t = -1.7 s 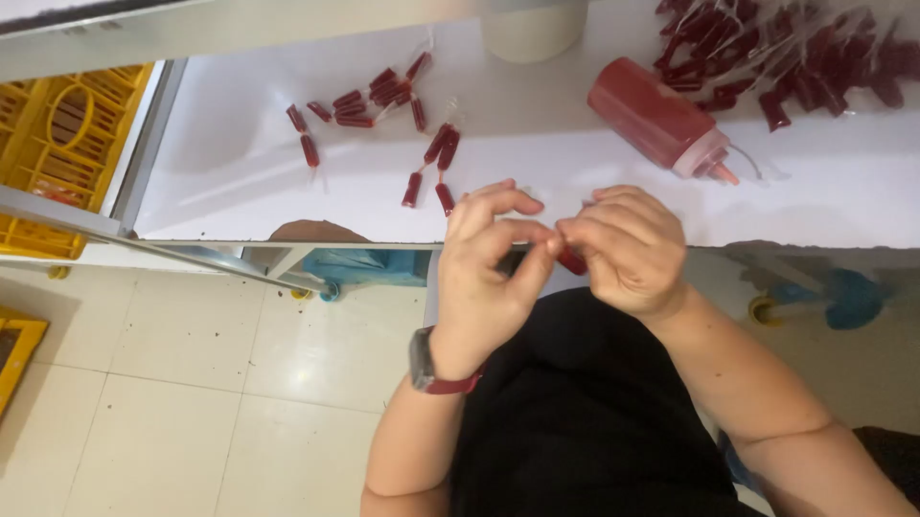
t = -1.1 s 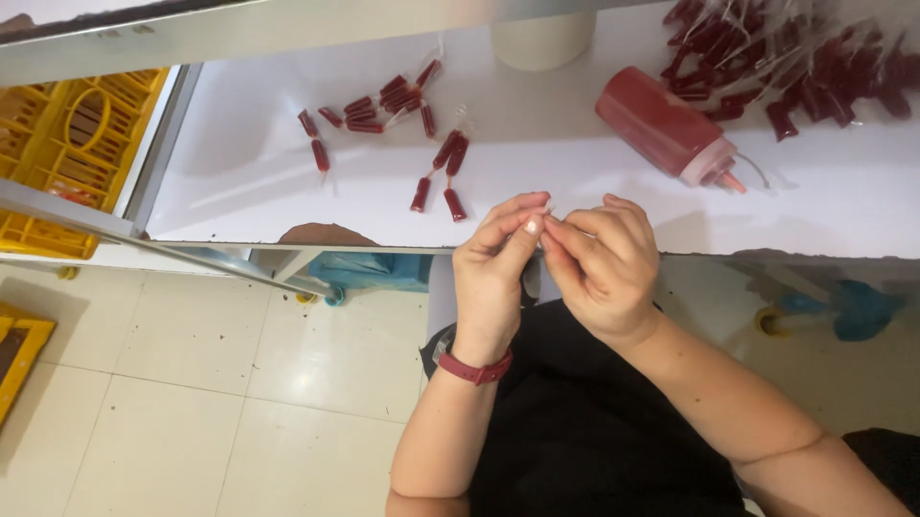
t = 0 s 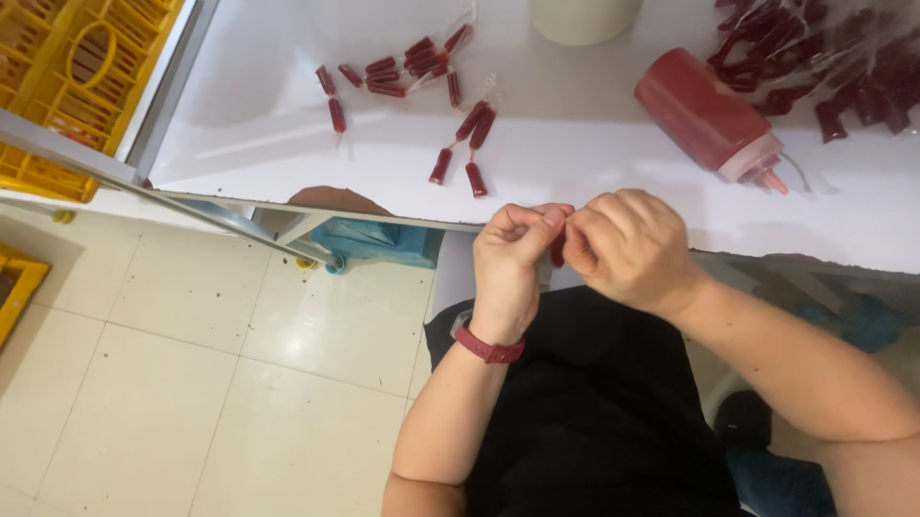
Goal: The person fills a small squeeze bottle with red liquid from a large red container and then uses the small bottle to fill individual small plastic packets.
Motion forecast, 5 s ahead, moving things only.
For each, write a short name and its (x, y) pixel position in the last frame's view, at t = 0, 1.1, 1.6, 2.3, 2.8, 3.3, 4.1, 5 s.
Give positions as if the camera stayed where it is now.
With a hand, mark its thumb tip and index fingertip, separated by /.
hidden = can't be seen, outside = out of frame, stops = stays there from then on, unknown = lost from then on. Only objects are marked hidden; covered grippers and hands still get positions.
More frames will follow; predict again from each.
red two-segment plastic packet: (451, 145) hidden (532, 176) (567, 171) (576, 194) (581, 190) (668, 280) (544, 246)
left hand: (554, 211)/(547, 222) (457, 95)/(469, 99) (493, 94)/(519, 94) (545, 134)/(571, 139) (534, 130)/(542, 124) (554, 149)/(561, 147) (577, 249)/(584, 235) (539, 185)/(548, 181)
right hand: (568, 220)/(582, 224) (584, 115)/(587, 96) (513, 82)/(491, 65) (636, 83)/(585, 74) (597, 141)/(551, 189) (565, 200)/(586, 151) (564, 236)/(557, 239) (558, 197)/(562, 181)

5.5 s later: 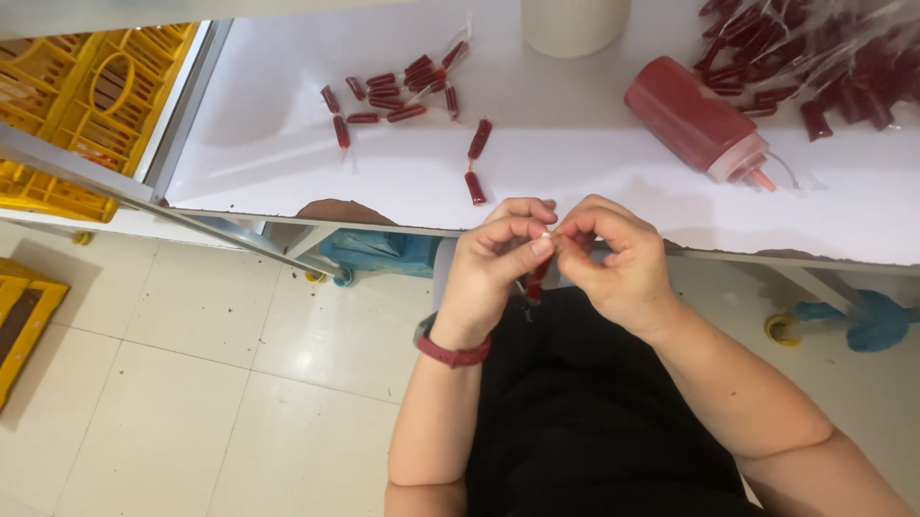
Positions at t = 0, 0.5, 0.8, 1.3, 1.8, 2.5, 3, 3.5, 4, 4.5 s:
red two-segment plastic packet: (536, 279) (553, 259) (554, 255) (528, 259) (432, 85) hidden hidden hidden hidden hidden
red two-segment plastic packet: (471, 165) (471, 165) (471, 165) (471, 165) (471, 165) (534, 163) (541, 238) (523, 249) (550, 264) (580, 235)
left hand: (547, 244)/(548, 241) (542, 223)/(557, 206) (540, 226)/(553, 215) (559, 245)/(545, 250) (438, 90)/(434, 87) (535, 153)/(539, 142) (534, 192)/(536, 181) (551, 177)/(562, 199) (564, 187)/(581, 185) (558, 179)/(591, 189)
right hand: (557, 242)/(562, 240) (557, 230)/(560, 221) (557, 237)/(556, 220) (572, 234)/(578, 236) (581, 183)/(583, 159) (538, 159)/(541, 110) (531, 191)/(536, 167) (556, 146)/(545, 154) (555, 179)/(558, 157) (575, 158)/(553, 160)

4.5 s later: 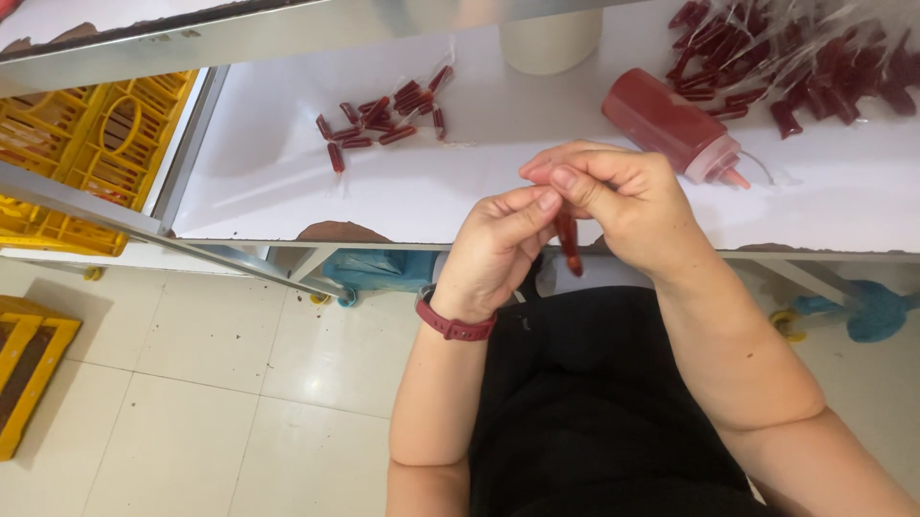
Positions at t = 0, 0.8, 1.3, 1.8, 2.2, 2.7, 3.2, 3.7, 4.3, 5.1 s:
red two-segment plastic packet: (568, 244) (566, 244) (576, 255) (568, 237) (600, 329) (577, 237) (547, 230) (544, 265) (539, 239) hidden
left hand: (546, 191)/(578, 200) (518, 200)/(535, 195) (532, 206)/(541, 200) (541, 239)/(554, 218) (585, 272)/(591, 257) (556, 211)/(560, 200) (538, 214)/(544, 205) (536, 215)/(553, 221) (546, 228)/(536, 234) (473, 143)/(468, 119)
right hand: (561, 172)/(540, 174) (564, 216)/(546, 229) (586, 213)/(543, 239) (577, 241)/(581, 238) (573, 262)/(563, 258) (571, 195)/(596, 180) (550, 219)/(556, 216) (557, 221)/(556, 206) (558, 243)/(566, 236) outside

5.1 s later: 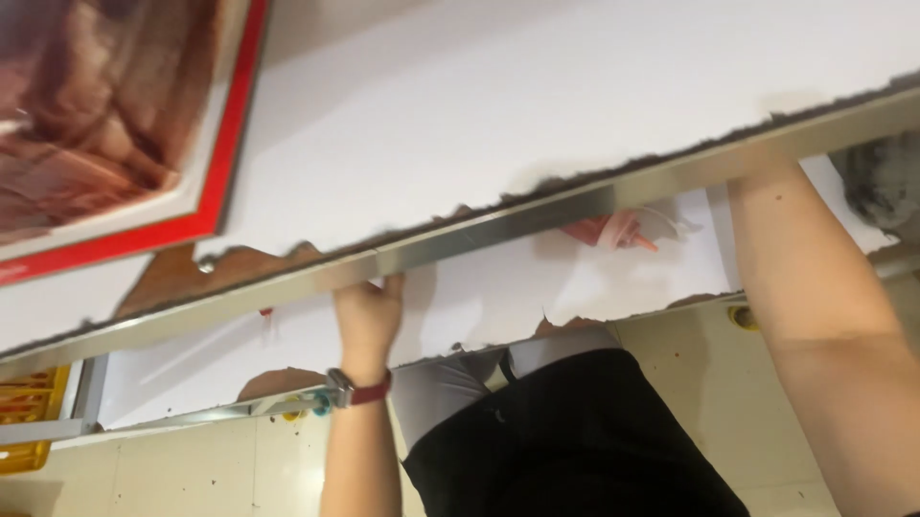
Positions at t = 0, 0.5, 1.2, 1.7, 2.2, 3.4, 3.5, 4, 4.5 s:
small squeeze bottle: (589, 228) (589, 228) (589, 228) (587, 232) (547, 336) outside outside outside hidden
pink nozzle cap: (622, 231) (622, 231) (622, 231) (636, 256) (562, 268) (501, 493) (491, 516) outside hidden
small red packet with long clear tail: hidden hidden (566, 275) (739, 162) stops
left hand: (397, 263)/(385, 243) (484, 192)/(486, 184) (513, 255)/(509, 243) (521, 262)/(523, 200) (576, 348)/(531, 264) (550, 508)/(472, 498) outside outside outside
right hand: (650, 65)/(666, 52) (603, 92)/(620, 75) (562, 190)/(568, 167) (580, 217)/(569, 219) (567, 340)/(550, 251) (539, 480)/(491, 444) outside/(472, 475) outside outside

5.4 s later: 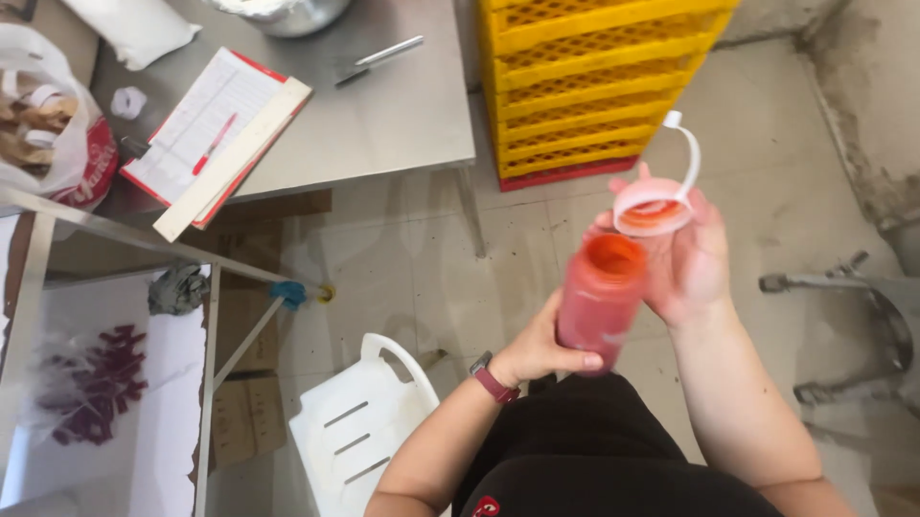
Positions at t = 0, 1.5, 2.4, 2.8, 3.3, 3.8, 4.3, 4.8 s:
small squeeze bottle: (601, 302) (391, 6) (391, 6) (391, 6) (426, 67) (470, 88) stops
pink nozzle cap: (653, 210) (428, 59) stops
large red jug: hidden outside (458, 52) (450, 57) (457, 89) (457, 89) (457, 89) (448, 117)
small white jug cap: hidden hidden outside outside (452, 0) outside (455, 17) (455, 17)
left hand: (596, 364)/(600, 289) (339, 330)/(311, 355) (324, 254)/(303, 255) (371, 203)/(325, 199) (426, 200)/(390, 193) (357, 193)/(336, 191) (414, 84)/(412, 79) (434, 34)/(428, 59)
right hand: (701, 191)/(635, 176) outside outside (443, 6)/outside (433, 24)/(440, 13) (462, 15)/(449, 5) (453, 116)/(454, 106) (500, 114)/(477, 147)

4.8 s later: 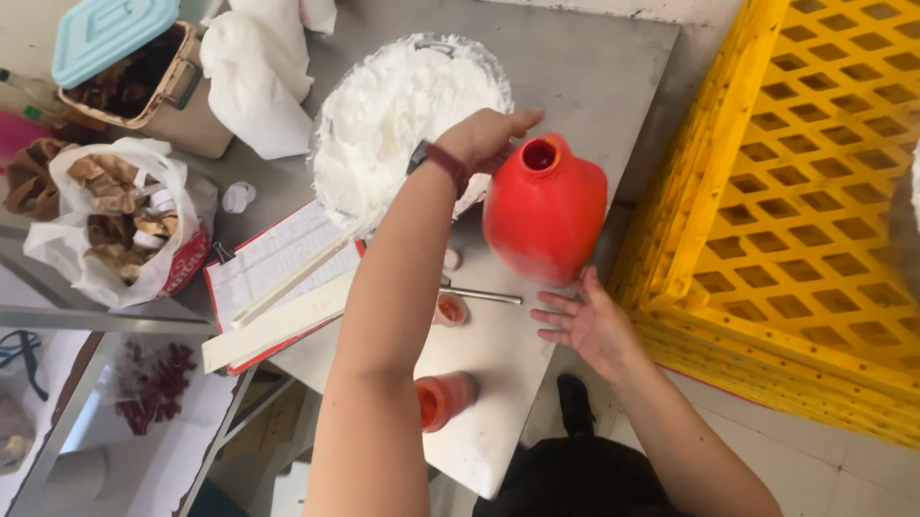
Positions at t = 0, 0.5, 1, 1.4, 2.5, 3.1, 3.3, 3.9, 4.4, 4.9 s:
large red jug: (545, 210) (563, 208) (578, 139) (549, 172) (380, 276) (388, 268) (388, 269) (385, 274) (394, 263) (578, 223)
left hand: (537, 114)/(526, 139) (568, 217)/(569, 198) (515, 222)/(491, 197) (444, 283)/(456, 271) (248, 416)/(256, 334) (341, 388)/(268, 334) (333, 389)/(268, 335) (319, 386)/(256, 337) (321, 374)/(242, 323) (502, 285)/(435, 195)
right hand: (597, 271)/(557, 282) (623, 230)/(563, 217) (644, 185)/(581, 128) (565, 255)/(558, 167) (374, 413)/(372, 318) (362, 387)/(365, 334) (353, 386)/(356, 336) (346, 380)/(356, 336) (361, 362)/(375, 306) (535, 290)/(546, 235)

